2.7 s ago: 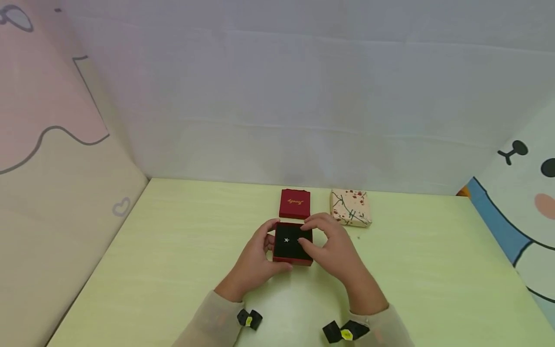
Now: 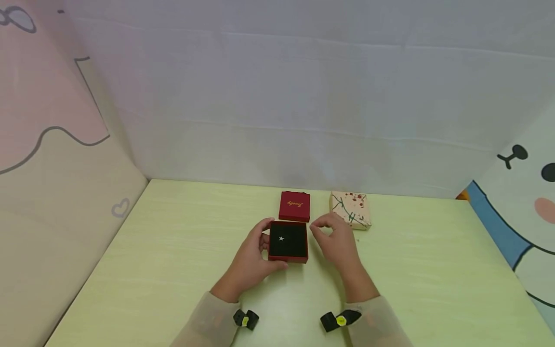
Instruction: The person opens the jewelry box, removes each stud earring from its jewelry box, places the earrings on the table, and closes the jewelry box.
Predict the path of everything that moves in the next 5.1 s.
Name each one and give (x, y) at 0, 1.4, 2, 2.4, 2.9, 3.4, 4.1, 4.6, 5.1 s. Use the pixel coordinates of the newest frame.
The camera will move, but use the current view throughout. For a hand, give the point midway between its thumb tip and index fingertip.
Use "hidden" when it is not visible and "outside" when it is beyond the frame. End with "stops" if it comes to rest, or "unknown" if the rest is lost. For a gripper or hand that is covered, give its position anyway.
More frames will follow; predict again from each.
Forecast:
right hand: (310, 226) (308, 231) (310, 222) (308, 222) (297, 229) (280, 240) (282, 245) stops

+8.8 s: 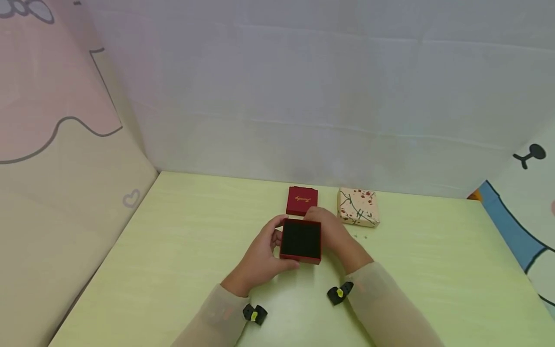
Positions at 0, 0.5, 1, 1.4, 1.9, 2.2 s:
right hand: (301, 227) (304, 225) (308, 203) stops

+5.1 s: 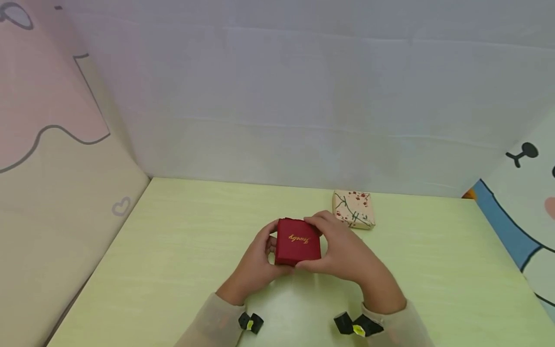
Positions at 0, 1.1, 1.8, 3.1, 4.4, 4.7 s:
red jewelry box base with black insert: (296, 254) (294, 253) (294, 251) (294, 248) (295, 245) (295, 238)
left hand: (288, 242) (286, 242) (283, 239) (281, 237) (284, 239) (284, 231)
right hand: (298, 242) (295, 243) (300, 226) (300, 226) (301, 238) (299, 231)

